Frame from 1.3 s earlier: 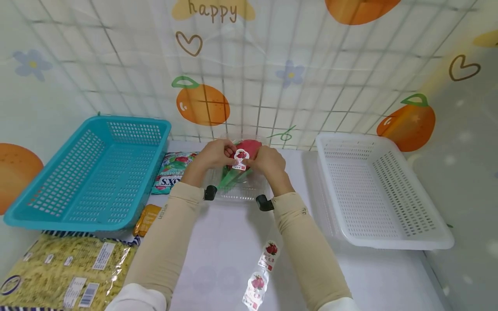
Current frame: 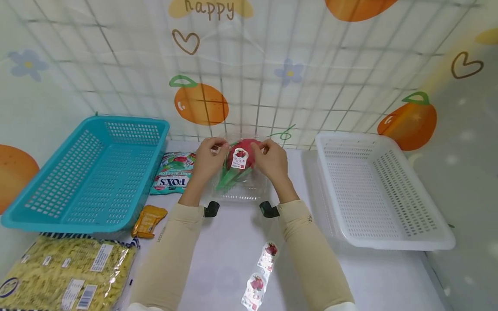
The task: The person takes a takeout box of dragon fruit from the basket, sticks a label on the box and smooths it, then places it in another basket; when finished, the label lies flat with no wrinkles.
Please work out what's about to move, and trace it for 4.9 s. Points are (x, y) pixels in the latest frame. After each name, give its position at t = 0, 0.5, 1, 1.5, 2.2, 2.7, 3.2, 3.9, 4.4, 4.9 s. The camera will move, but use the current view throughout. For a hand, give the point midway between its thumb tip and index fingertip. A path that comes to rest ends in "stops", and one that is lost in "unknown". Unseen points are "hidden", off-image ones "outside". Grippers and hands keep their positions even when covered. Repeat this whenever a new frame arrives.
clear takeout box with dragon fruit: (241, 168) (241, 168) (241, 165) (241, 166) (240, 164) (243, 161) (248, 160) (264, 158) (279, 158) (301, 158)
white dragon fruit label: (240, 158) (240, 158) (240, 159) (241, 159) (240, 158) (243, 154) (249, 151) (266, 148) (280, 148) (304, 147)
left hand: (227, 145) (221, 159) (224, 172) (224, 176) (223, 174) (226, 170) (230, 168) (247, 167) unknown
right hand: (254, 149) (262, 151) (256, 167) (256, 171) (259, 169) (264, 164) (272, 160) (293, 157) (309, 156) (338, 156)

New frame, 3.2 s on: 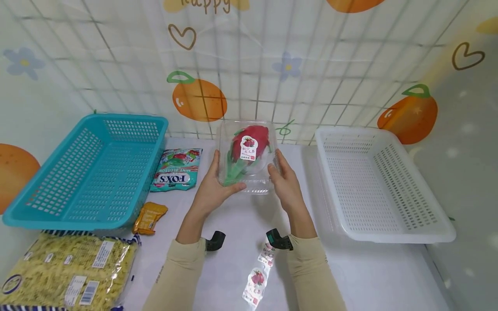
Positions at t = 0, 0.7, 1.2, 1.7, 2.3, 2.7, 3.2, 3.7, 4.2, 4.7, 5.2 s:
clear takeout box with dragon fruit: (247, 156) (264, 154) (278, 154) (301, 153) (332, 154) (347, 155) (360, 158) (372, 161) (382, 164) (389, 165) (386, 168)
white dragon fruit label: (248, 148) (266, 144) (280, 144) (304, 142) (337, 144) (351, 147) (365, 150) (378, 152) (388, 156) (394, 156) (390, 159)
left hand: (230, 165) (246, 164) unknown
right hand: (271, 156) (293, 153) (309, 151) (338, 151) (373, 160) (391, 164) (407, 170) (419, 176) (428, 180) (433, 181) (430, 185)

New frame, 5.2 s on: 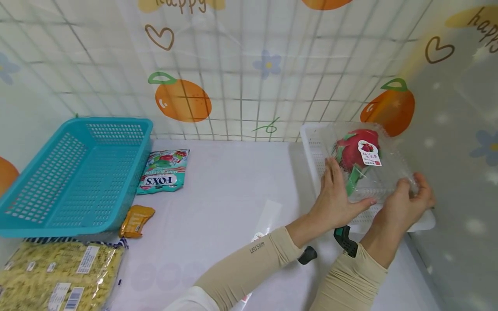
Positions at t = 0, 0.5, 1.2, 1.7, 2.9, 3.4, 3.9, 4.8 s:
clear takeout box with dragon fruit: (366, 162) (365, 164) (363, 171) (360, 174) (355, 172) (355, 170) (354, 171) hidden
white dragon fruit label: (370, 153) (368, 155) (364, 160) (362, 164) (357, 163) (356, 162) (356, 163) hidden
right hand: (408, 177) (406, 177) (404, 178) (401, 178) (399, 184) (395, 180) (396, 180) unknown

